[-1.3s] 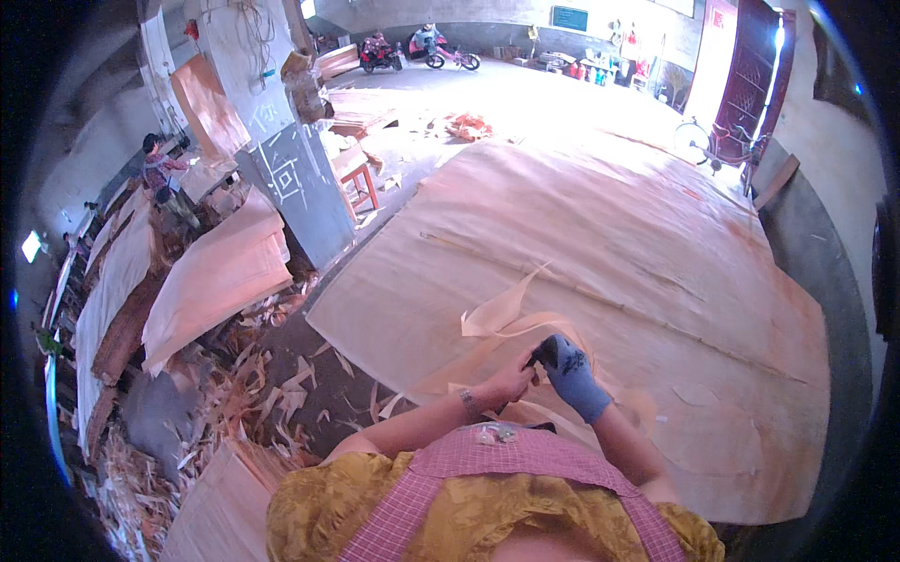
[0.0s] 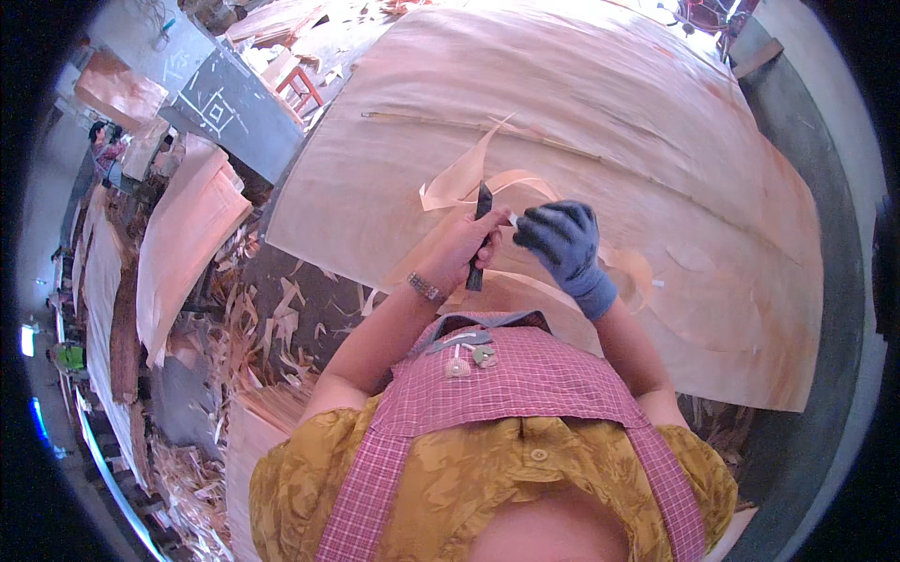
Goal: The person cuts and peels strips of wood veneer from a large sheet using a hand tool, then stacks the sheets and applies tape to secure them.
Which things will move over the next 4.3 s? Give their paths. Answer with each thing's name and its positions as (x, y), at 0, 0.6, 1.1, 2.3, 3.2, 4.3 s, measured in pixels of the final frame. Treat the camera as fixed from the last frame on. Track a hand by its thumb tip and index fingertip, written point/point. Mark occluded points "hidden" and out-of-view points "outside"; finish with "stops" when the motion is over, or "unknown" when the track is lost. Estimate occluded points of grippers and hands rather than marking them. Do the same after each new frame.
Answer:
black knife handle: (480, 236) (490, 252) (498, 250) (507, 242) (512, 237) (516, 258)
metal knife blade: (515, 221) (545, 199) (544, 197) (551, 192) (558, 186) (549, 231)
left hand: (505, 213)/(504, 229) (511, 226)/(512, 241) (516, 231)/(521, 243) (523, 221)/(526, 236) (523, 222)/(533, 227) (527, 257)/(528, 260)
right hand: (526, 241)/(528, 216) (544, 205)/(540, 200) (544, 203)/(543, 196) (547, 201)/(544, 196) (551, 195)/(551, 192) (539, 259)/(534, 247)

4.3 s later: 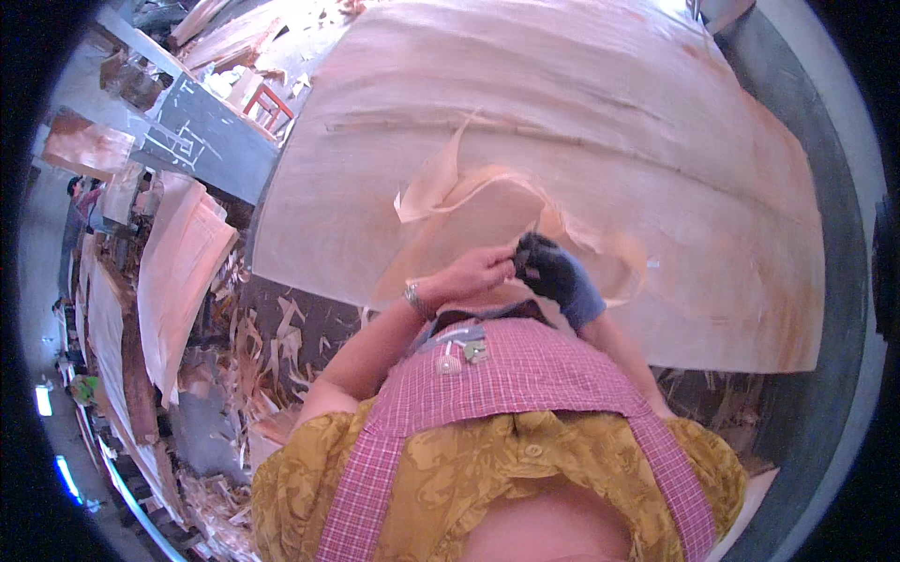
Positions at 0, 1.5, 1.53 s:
metal knife blade: (533, 232) (547, 219) (547, 220)
left hand: (512, 264)/(514, 265) (510, 231)/(530, 236) (510, 231)/(530, 236)
right hand: (526, 262)/(519, 251) (575, 210)/(567, 220) (574, 210)/(566, 220)

